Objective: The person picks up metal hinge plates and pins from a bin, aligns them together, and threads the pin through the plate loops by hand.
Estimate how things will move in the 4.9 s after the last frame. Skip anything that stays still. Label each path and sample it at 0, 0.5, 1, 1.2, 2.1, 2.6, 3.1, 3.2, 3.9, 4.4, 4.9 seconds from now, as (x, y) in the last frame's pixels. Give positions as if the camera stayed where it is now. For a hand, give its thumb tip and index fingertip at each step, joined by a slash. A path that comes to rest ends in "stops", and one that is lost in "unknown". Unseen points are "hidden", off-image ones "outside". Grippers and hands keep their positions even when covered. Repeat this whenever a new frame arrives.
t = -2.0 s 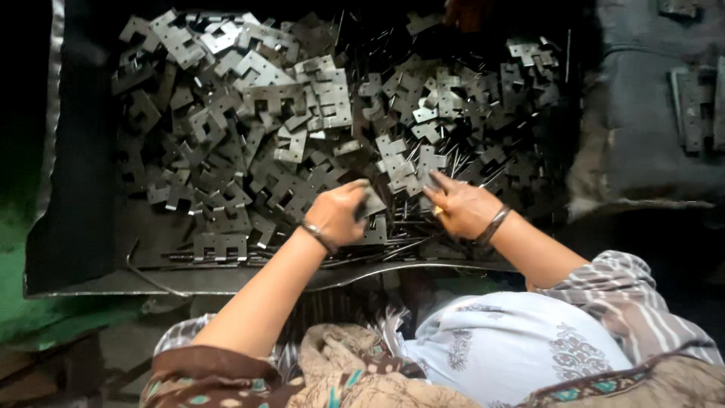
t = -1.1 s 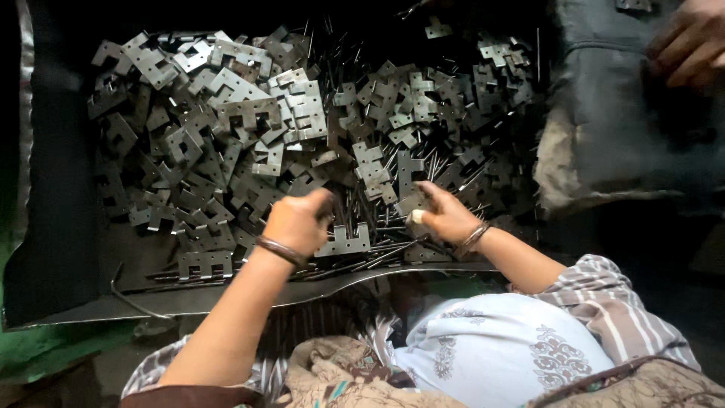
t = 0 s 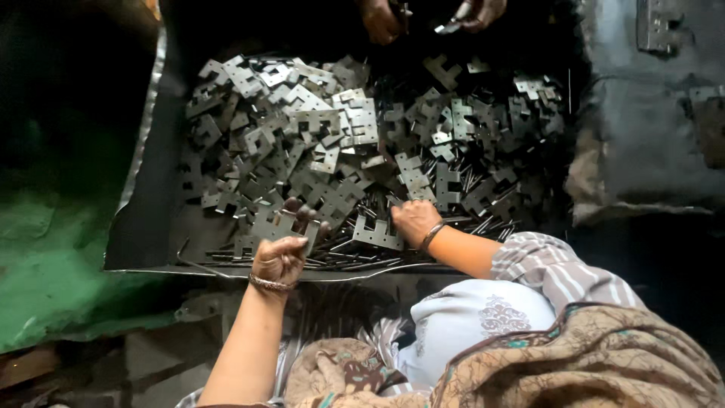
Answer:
notched steel hinge plate: (283, 230) (354, 226) (488, 156) (669, 131) (659, 134) (659, 134) hidden hidden hidden hidden hidden
notched steel hinge plate: (376, 233) (376, 233) (376, 233) (376, 233) (371, 193) (395, 211) (373, 214) (395, 213) (719, 123) (666, 144) (666, 144)
notched steel hinge plate: (446, 187) (446, 187) (446, 187) (446, 187) (455, 187) (460, 186) (444, 183) (422, 193) outside (683, 144) (683, 144)
notched steel hinge plate: hidden hidden hidden hidden hidden hidden hidden hidden (353, 193) (369, 219) (327, 167)
left hand: (301, 244)/(296, 206) (331, 200)/(372, 204) (373, 245)/(351, 223) (374, 252)/(355, 225) (379, 197)/(370, 194) (384, 221)/(385, 211) (367, 188)/(383, 187) (368, 187)/(399, 186) (359, 211)/(340, 190) (366, 222)/(366, 216) (345, 186)/(345, 150)
right hand: (404, 219)/(403, 214) (370, 247)/(357, 211) (495, 177)/(495, 151) (633, 140)/(643, 107) (450, 217)/(432, 167) (474, 187)/(475, 180) (450, 200)/(455, 184) (439, 202)/(441, 185) (691, 146)/(710, 115) (413, 213)/(408, 176) (421, 200)/(421, 169)

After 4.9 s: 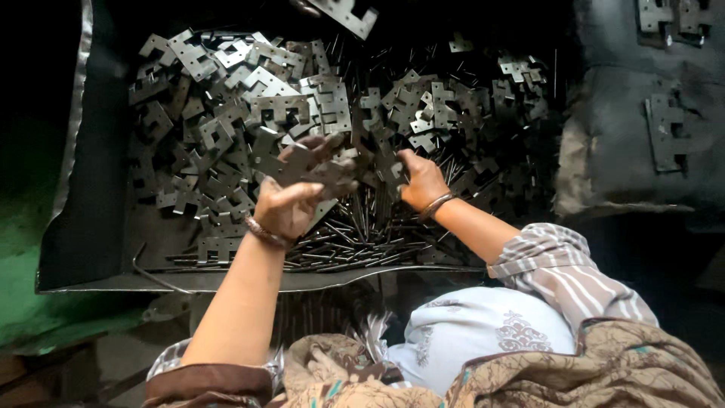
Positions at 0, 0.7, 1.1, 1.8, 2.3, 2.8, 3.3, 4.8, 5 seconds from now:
notched steel hinge plate: (297, 168) (360, 228) (350, 232) (352, 208) (389, 186) (716, 133) (677, 133) (677, 133) hidden
notched steel hinge plate: (391, 172) (407, 187) (427, 193) (437, 185) (412, 177) (724, 140) (691, 137) hidden hidden
notched steel hinge plate: hidden hidden hidden hidden hidden hidden (279, 173) (363, 211) (365, 203)
left hand: (320, 183)/(318, 142) (347, 221)/(357, 213) (335, 224)/(354, 216) (378, 223)/(381, 204) (393, 208)/(384, 180) (325, 214)/(328, 196) (279, 155)/(286, 158) (347, 183)/(378, 182) (373, 186)/(385, 191)
right hand: (401, 189)/(400, 155) (416, 202)/(419, 174) (433, 207)/(430, 188) (442, 179)/(440, 163) (439, 194)/(431, 159) (700, 134)/outside (405, 194)/(376, 158) (405, 198)/(406, 156) (404, 221)/(383, 185)

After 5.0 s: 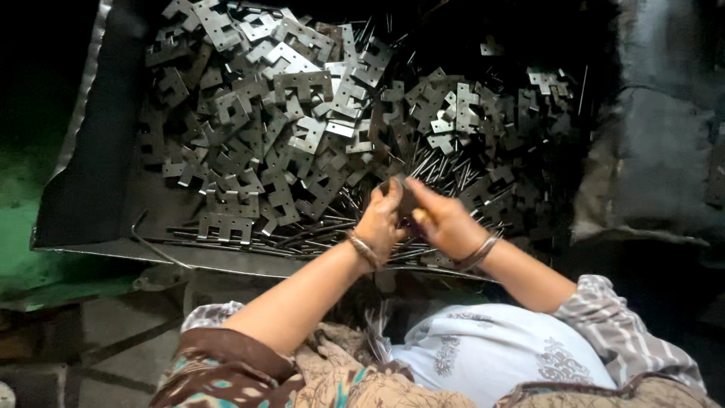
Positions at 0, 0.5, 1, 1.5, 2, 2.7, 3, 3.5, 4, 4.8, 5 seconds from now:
notched steel hinge plate: (403, 201) outside outside outside outside hidden hidden hidden hidden hidden hidden
notched steel hinge plate: hidden hidden (372, 193) (343, 182) (401, 254) (373, 189) (407, 202) (538, 158) (719, 137) outside outside
notched steel hinge plate: hidden hidden hidden hidden (484, 201) (474, 195) (420, 193) (550, 162) outside outside hidden
notched steel hinge plate: hidden hidden hidden hidden hidden hidden hidden hidden (359, 159) (304, 181) (318, 189)
left hand: (393, 183)/(402, 189) (334, 198)/(326, 170) (371, 197)/(371, 186) (338, 209)/(352, 157) (388, 250)/(396, 251) (384, 206)/(388, 196) (390, 181)/(419, 181) (322, 158)/(335, 137) (338, 162)/(353, 149) (304, 194)/(306, 153) (320, 178)/(327, 162)
right hand: (419, 222)/(404, 183) (703, 147)/outside (430, 250)/(397, 234) (487, 210)/(466, 180) (477, 212)/(476, 183) (471, 196)/(470, 177) (437, 213)/(437, 172) (523, 180)/(520, 150) (657, 161)/(688, 124) (391, 183)/(404, 156) (419, 184)/(422, 169)

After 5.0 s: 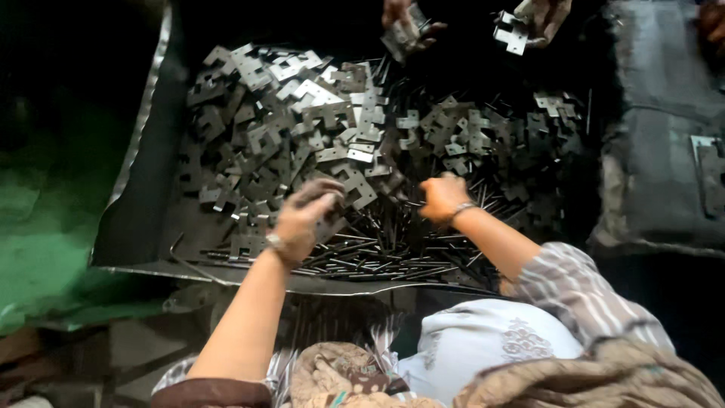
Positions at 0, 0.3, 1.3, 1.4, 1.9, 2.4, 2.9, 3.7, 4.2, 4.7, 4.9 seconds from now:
notched steel hinge plate: (328, 215) (360, 225) (390, 215) (391, 216) (532, 168) (716, 163) (715, 179) (715, 179) hidden hidden hidden
notched steel hinge plate: hidden (426, 204) (411, 197) (399, 217) (540, 174) outside outside outside hidden hidden hidden
notched steel hinge plate: hidden hidden hidden hidden hidden (370, 239) (337, 176) (393, 236) (379, 253) (418, 231) (411, 215)
notched steel hinge plate: hidden hidden hidden hidden hidden hidden hidden (482, 227) (497, 223) (425, 203) (419, 215)
left hand: (331, 206)/(336, 191) (370, 226)/(371, 223) (375, 192)/(399, 190) (373, 192)/(405, 196) (347, 203)/(336, 174) (353, 231)/(361, 220) (363, 198)/(367, 172) (384, 249)/(382, 235) (382, 260)/(381, 257) (406, 213)/(427, 194) (396, 202)/(420, 206)
right hand: (425, 209)/(427, 195) (435, 211)/(437, 196) (426, 212)/(419, 166) (416, 231)/(408, 184) (542, 187)/(533, 165) (686, 181)/(701, 153) (512, 241)/(502, 217) (494, 215)/(484, 213) (499, 224)/(497, 198) (445, 220)/(433, 175) (434, 234)/(414, 193)

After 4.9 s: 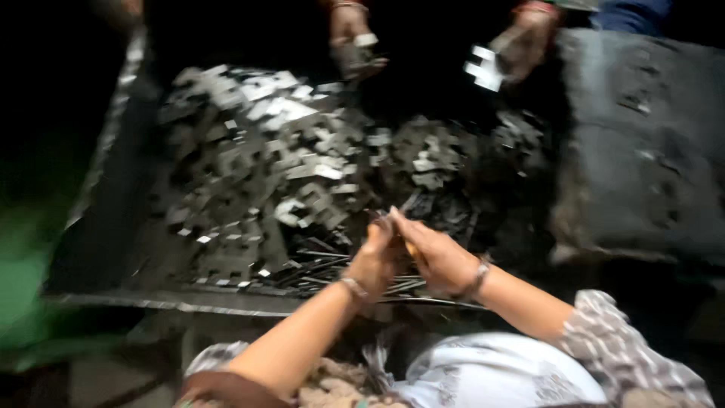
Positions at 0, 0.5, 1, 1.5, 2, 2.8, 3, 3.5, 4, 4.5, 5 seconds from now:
notched steel hinge plate: (392, 232) (610, 195) (627, 189) (627, 189) hidden hidden hidden hidden hidden hidden hidden
notched steel hinge plate: (400, 232) (617, 201) (642, 191) (642, 191) hidden hidden hidden hidden hidden hidden hidden
notched steel hinge plate: hidden (335, 223) (349, 207) (358, 252) (355, 271) (348, 230) (318, 229) (388, 242) (339, 208) (380, 217) (703, 203)
notched steel hinge plate: hidden hidden hidden hidden hidden (440, 241) (435, 240) (400, 230) (423, 210) (391, 212) (712, 207)
left hand: (378, 220)/(401, 223) (332, 224)/(308, 205) (328, 196)/(331, 191) (350, 257)/(360, 232) (355, 273)/(358, 269) (355, 241)/(362, 235) (324, 211)/(333, 207) (383, 219)/(405, 217) (353, 200)/(361, 193) (376, 232)/(390, 217) (303, 226)/(306, 217)
right hand: (416, 252)/(395, 211) (599, 203)/(617, 160) (498, 254)/(482, 230) (510, 278)/(505, 244) (516, 276)/(516, 260) (437, 249)/(435, 224) (434, 255)/(439, 224) (407, 219)/(404, 199) (432, 214)/(427, 180) (412, 240)/(395, 210) (681, 202)/(709, 167)

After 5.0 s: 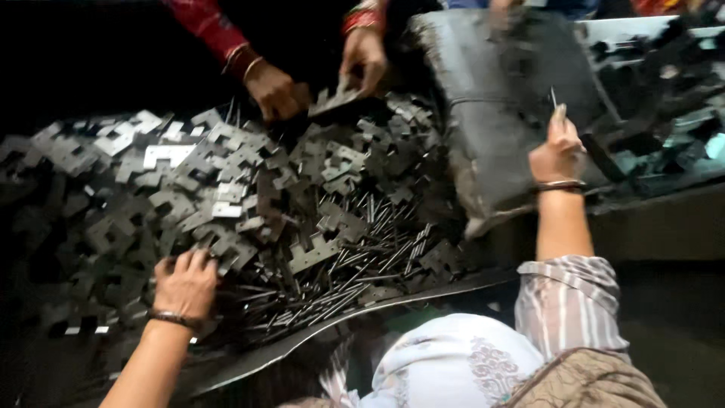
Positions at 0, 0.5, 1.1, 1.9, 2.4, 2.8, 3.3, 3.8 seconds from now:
notched steel hinge plate: (563, 134) (523, 144) hidden hidden hidden hidden hidden hidden
notched steel hinge plate: (570, 136) (530, 144) hidden hidden hidden hidden hidden hidden
notched steel hinge plate: hidden (210, 271) (260, 292) (263, 276) (329, 223) (538, 135) (522, 137) hidden
notched steel hinge plate: (314, 253) (314, 253) (340, 247) (352, 225) (343, 227) (545, 135) (533, 135) hidden
notched steel hinge plate: hidden hidden hidden hidden hidden hidden (262, 232) (281, 299)
thin steel hinge pin: hidden hidden hidden (264, 267) (411, 177) (527, 107) (520, 111) hidden
left hand: (210, 277)/(212, 266) (204, 273)/(209, 257) (248, 298)/(244, 297) (260, 257)/(271, 249) (303, 253)/(297, 231) (264, 226)/(274, 211) (281, 236)/(277, 230) (280, 315)/(278, 288)
right hand: (548, 136)/(559, 100) (327, 254)/(302, 227) (355, 247)/(338, 238) (354, 221)/(346, 198) (360, 227)/(343, 202) (536, 148)/(544, 108) (340, 238)/(333, 207) (379, 233)/(364, 220)

